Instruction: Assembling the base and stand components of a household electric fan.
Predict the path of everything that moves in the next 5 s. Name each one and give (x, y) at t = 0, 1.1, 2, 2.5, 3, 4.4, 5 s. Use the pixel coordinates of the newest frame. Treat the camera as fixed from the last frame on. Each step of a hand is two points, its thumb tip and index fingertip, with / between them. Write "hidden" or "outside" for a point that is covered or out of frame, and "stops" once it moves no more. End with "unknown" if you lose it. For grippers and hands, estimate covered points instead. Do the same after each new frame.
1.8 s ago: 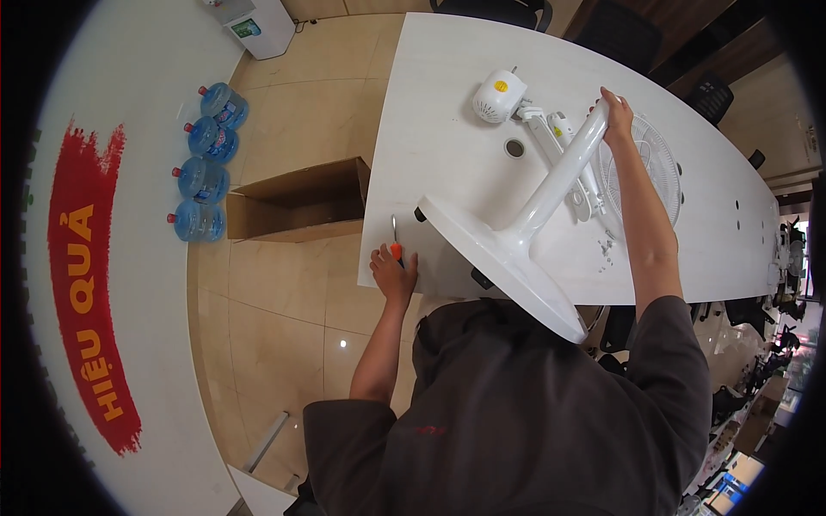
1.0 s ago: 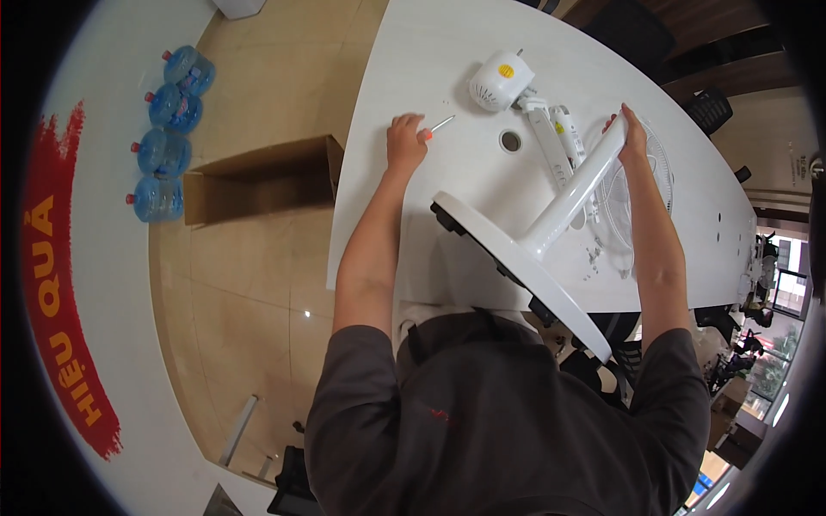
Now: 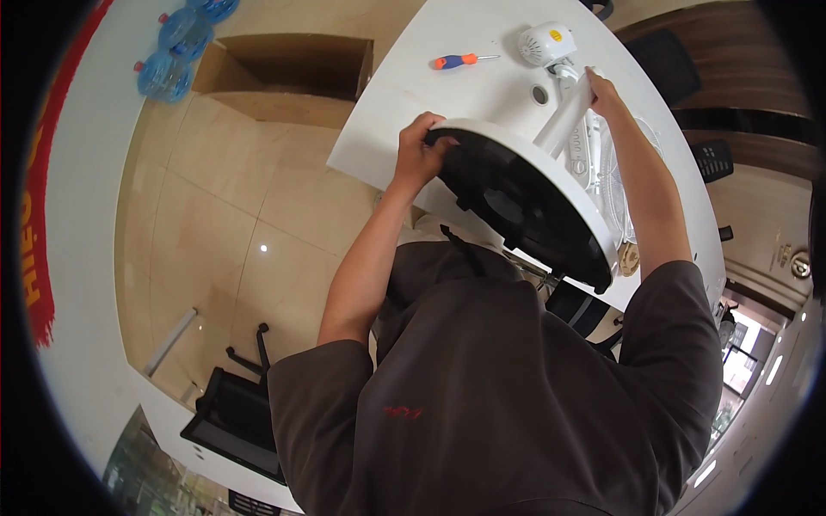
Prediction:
white fan stand with round black-bottomed base: (523, 203) (482, 192) (500, 152) stops
gray star-shaped locking knob: hidden (460, 204) (485, 158) (486, 156) (488, 156) (493, 138) (490, 142)
left hand: (455, 138)/(450, 130) (422, 125)/(408, 121) (461, 73)/(436, 70) (401, 82)/(394, 74) (349, 300)/(352, 303) outside (307, 347)/(330, 349)
right hand: (586, 65)/(587, 78) (557, 221)/(555, 201) (590, 168)/(581, 162) (594, 168)/(582, 161) (596, 166)/(583, 160) (599, 147)/(592, 143) (598, 151)/(593, 143)

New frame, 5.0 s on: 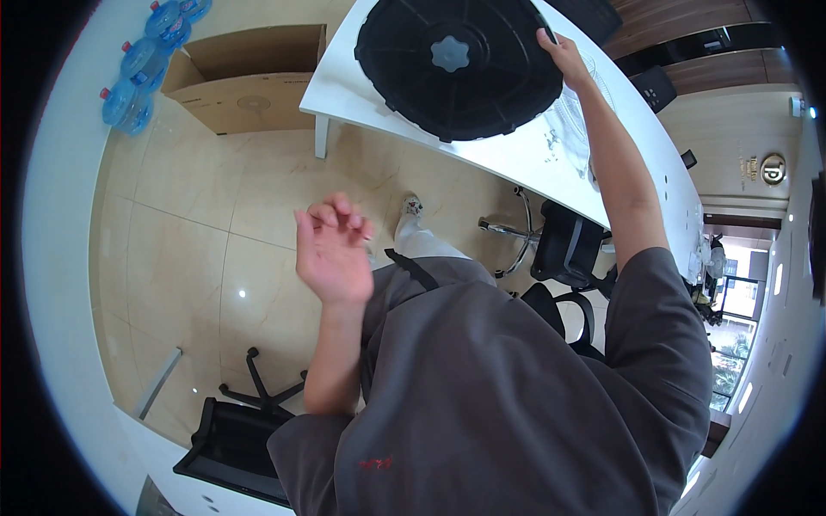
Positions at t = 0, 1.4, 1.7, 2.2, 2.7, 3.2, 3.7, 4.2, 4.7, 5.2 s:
left hand: (300, 219)/(328, 221) (310, 295)/(312, 297) (313, 292)/(316, 295) (309, 287)/(307, 289) (313, 291)/(312, 292) stops
right hand: (538, 30)/(534, 37) (512, 13)/(515, 22) stops

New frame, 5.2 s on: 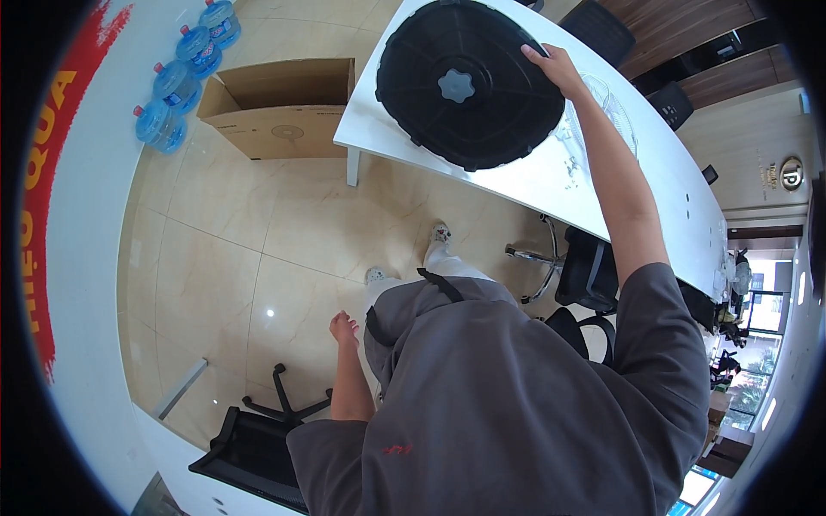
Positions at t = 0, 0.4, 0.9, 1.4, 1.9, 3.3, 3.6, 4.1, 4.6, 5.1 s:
white fan stand with round black-bottomed base: (469, 85) (470, 84) (474, 80) (491, 70) stops
left hand: (342, 311)/(343, 312) (344, 303)/(345, 305) (455, 98)/(422, 91) (457, 83)/(428, 79) (448, 75)/(426, 93) (464, 97)/(436, 92) (470, 90)/(447, 74) (433, 88)/(428, 103) (443, 78)/(424, 88) (449, 80)/(429, 85)

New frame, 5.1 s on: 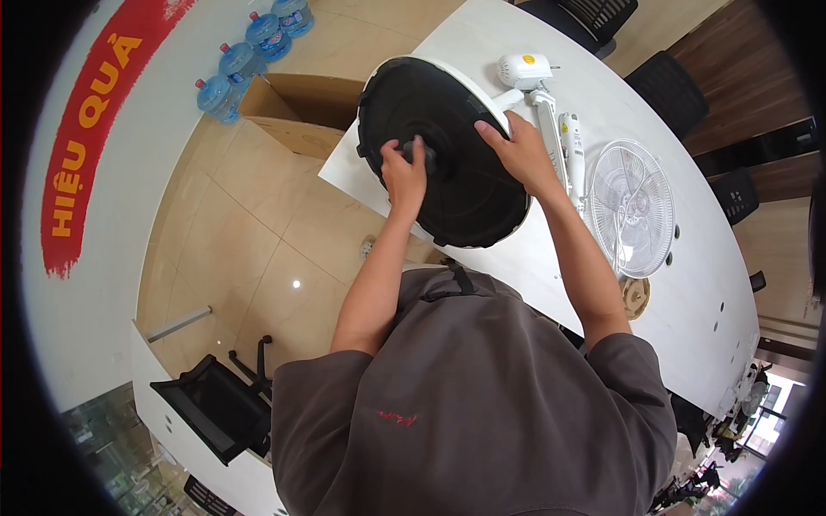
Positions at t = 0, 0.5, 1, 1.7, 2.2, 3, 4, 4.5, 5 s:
left hand: (415, 143)/(400, 145) (434, 161)/(407, 141) (419, 157)/(396, 150) (418, 133)/(409, 161) (435, 164)/(413, 135) (436, 159)/(410, 134) (446, 163)/(413, 142) (403, 147)/(403, 170) (393, 158)/(397, 168)
right hand: (480, 124)/(495, 132) (480, 122)/(493, 128) (465, 124)/(461, 84) (454, 120)/(451, 106) (456, 125)/(453, 109) (459, 119)/(461, 89) (399, 109)/(389, 124) (459, 107)/(442, 118) (468, 109)/(456, 115)

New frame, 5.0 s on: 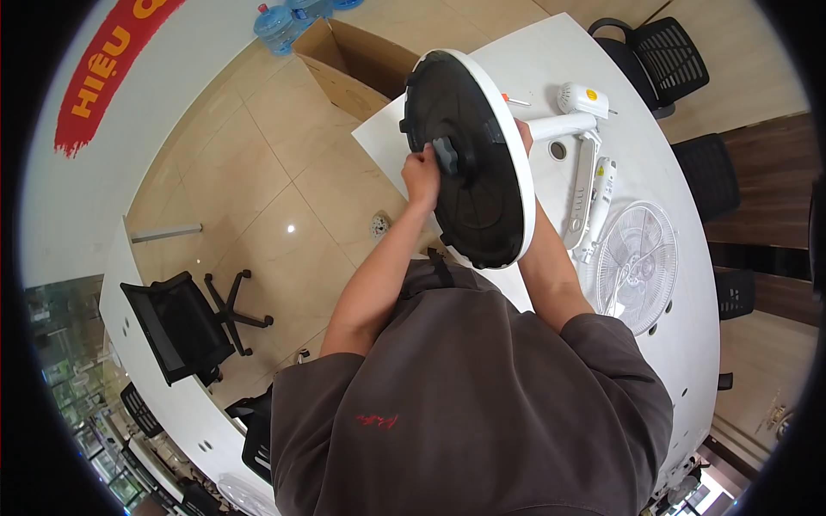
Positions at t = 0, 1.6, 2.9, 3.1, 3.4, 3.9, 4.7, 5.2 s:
white fan stand with round black-bottomed base: (471, 157) (473, 158) (456, 158) (458, 158) (458, 159) (457, 159) (459, 158) (461, 138)
gray star-shaped locking knob: (444, 155) (446, 152) (433, 154) (430, 152) (432, 154) (432, 154) (436, 147) (447, 133)
left hand: (432, 142)/(432, 153) (456, 159)/(439, 135) (441, 155)/(425, 133) (437, 142)/(422, 140) (428, 141)/(418, 147) (431, 145)/(416, 147) (438, 140)/(430, 136) (450, 120)/(452, 119)
right hand: (519, 121)/(505, 122) (523, 127)/(511, 134) (507, 117)/(509, 124) (506, 118)/(509, 124) (509, 119)/(512, 126) (508, 118)/(511, 127) (507, 119)/(513, 129) (522, 97)/(540, 106)

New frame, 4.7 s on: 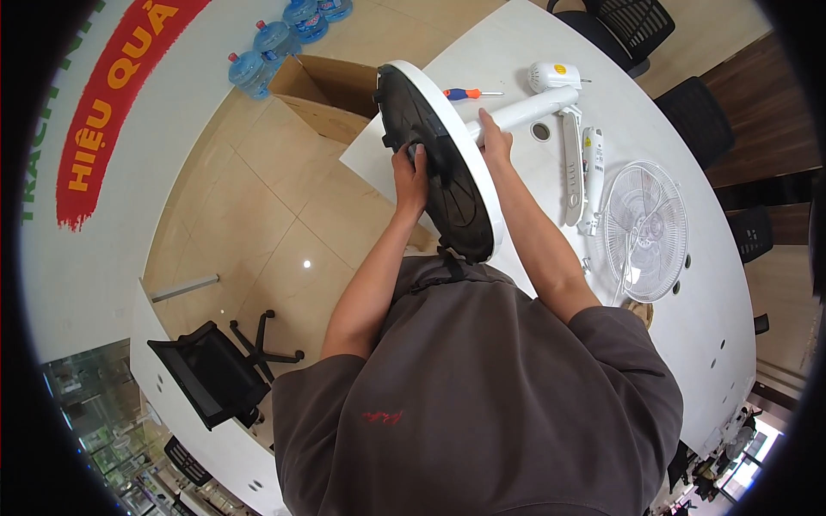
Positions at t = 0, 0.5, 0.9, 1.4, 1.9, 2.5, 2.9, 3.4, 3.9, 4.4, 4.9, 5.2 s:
white fan stand with round black-bottomed base: (444, 160) (441, 141) (454, 132) (467, 132) (460, 130) (431, 135) (399, 134) (364, 139) (359, 140) (365, 138) (366, 136) hidden
gray star-shaped locking knob: (418, 155) (426, 139) (432, 127) (440, 123) (443, 123) (431, 129) (428, 133) stops
left hand: (419, 148)/(411, 145) (426, 125)/(429, 124) (434, 117)/(434, 115) (442, 115)/(440, 113) (443, 115)/(443, 113) (436, 122)/(438, 120) (432, 131)/(428, 121) (415, 131)/(422, 120) (414, 123)/(417, 124) stops
right hand: (481, 113)/(490, 121) (489, 88)/(510, 92) (486, 95)/(507, 99) (496, 100)/(516, 105) (471, 125)/(467, 67) (457, 149)/(434, 86) (415, 144)/(401, 88) (376, 156)/(359, 101) (374, 152)/(354, 100) (378, 150)/(365, 97) (380, 148)/(368, 93) unknown

